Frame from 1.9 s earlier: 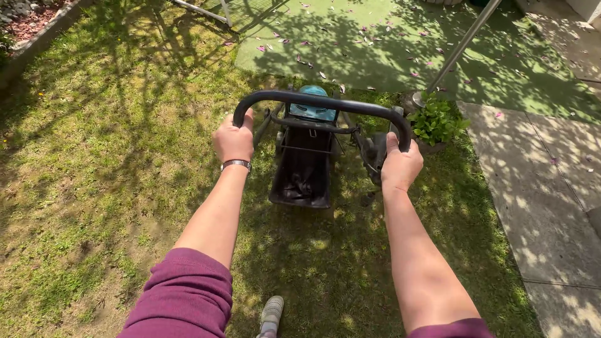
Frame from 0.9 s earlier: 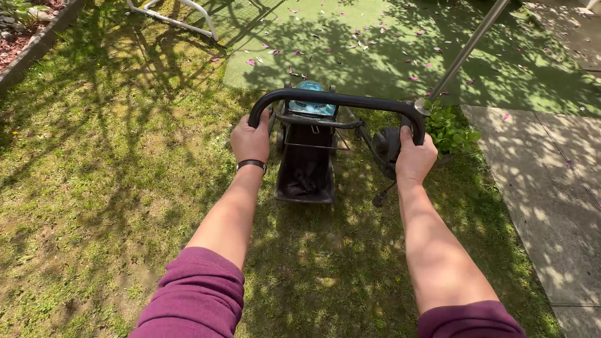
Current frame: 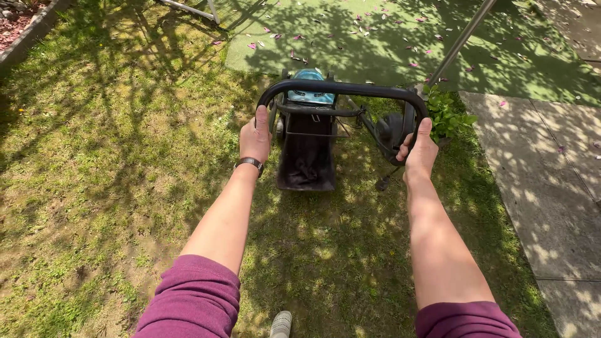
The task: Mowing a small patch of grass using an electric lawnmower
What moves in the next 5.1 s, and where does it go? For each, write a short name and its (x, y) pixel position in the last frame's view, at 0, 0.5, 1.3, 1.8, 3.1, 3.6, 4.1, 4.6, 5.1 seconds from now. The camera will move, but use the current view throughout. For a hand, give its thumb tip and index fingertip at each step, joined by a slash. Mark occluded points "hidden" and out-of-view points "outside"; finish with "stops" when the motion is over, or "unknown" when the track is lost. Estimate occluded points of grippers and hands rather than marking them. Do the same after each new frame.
blue and black electric lawnmower: (309, 124) (311, 183) (300, 332) outside (270, 261) (295, 160) (310, 119) (317, 119) (309, 159)
left hand: (261, 107)/(270, 133) (232, 166)/(245, 193) (170, 336)/outside outside (186, 293)/(194, 311) (232, 159)/(237, 179) (255, 102)/(259, 122) (262, 95)/(263, 117) (246, 140)/(248, 161)
right hand: (428, 121)/(403, 143) (437, 187)/(407, 213) outside outside (406, 306)/(405, 322) (405, 179)/(404, 192) (403, 122)/(402, 131) (415, 113)/(400, 134) (418, 160)/(403, 183)

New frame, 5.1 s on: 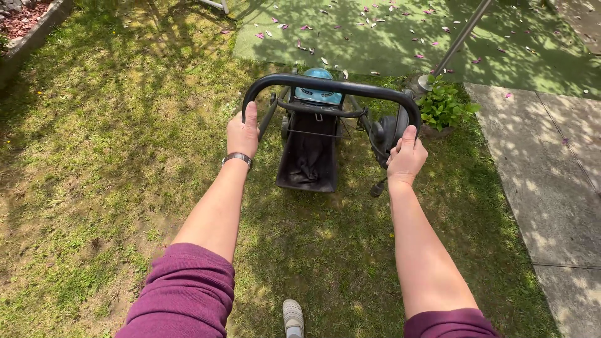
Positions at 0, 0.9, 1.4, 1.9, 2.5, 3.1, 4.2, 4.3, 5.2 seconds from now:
blue and black electric lawnmower: (313, 124) (274, 241) (259, 315) outside outside outside outside outside hidden
left hand: (256, 104)/(258, 127) (207, 228)/(219, 239) (183, 309)/(200, 310) outside outside outside outside outside unknown
right hand: (413, 126)/(399, 149) (416, 257)/(397, 279) outside outside outside outside unknown

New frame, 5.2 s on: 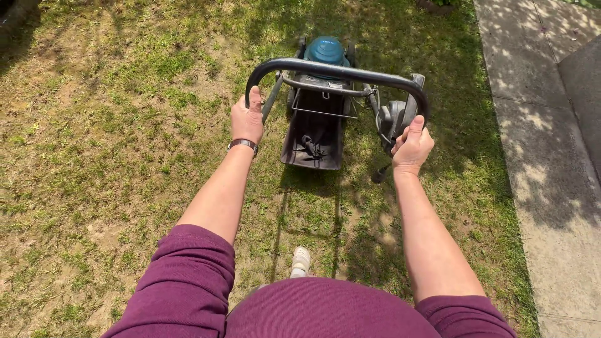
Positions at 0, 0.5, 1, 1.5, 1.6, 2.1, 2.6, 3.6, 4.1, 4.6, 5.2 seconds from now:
blue and black electric lawnmower: (319, 100) (294, 147) (288, 191) (290, 281) (289, 297) outside outside outside outside outside outside
left hand: (257, 89)/(261, 108) (244, 142)/(250, 153) (229, 185)/(237, 193) (208, 279)/(221, 269) (202, 301)/(220, 277) outside outside outside outside unknown
right hand: (422, 116)/(403, 140) (423, 176)/(401, 195) (427, 230)/(405, 241) (434, 311)/(411, 314) (437, 326)/(414, 326) outside outside outside outside outside outside

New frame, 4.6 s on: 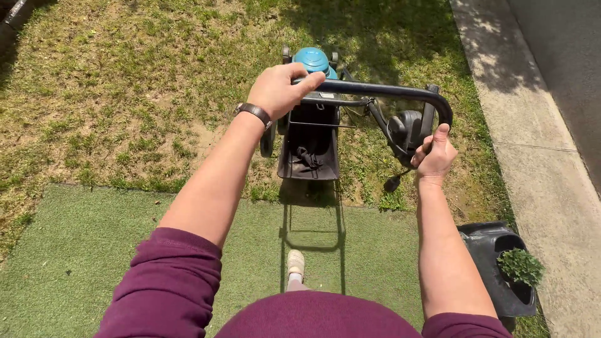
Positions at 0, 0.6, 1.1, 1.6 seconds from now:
blue and black electric lawnmower: (311, 112) (295, 146) (304, 202) (338, 307)
left hand: (324, 78)/(309, 87) (288, 135)/(269, 139) (300, 205)/(275, 204) (289, 318)/(262, 316)
right hand: (446, 124)/(426, 149) (427, 170)/(404, 191) (458, 229)/(429, 250) (476, 332)/outside

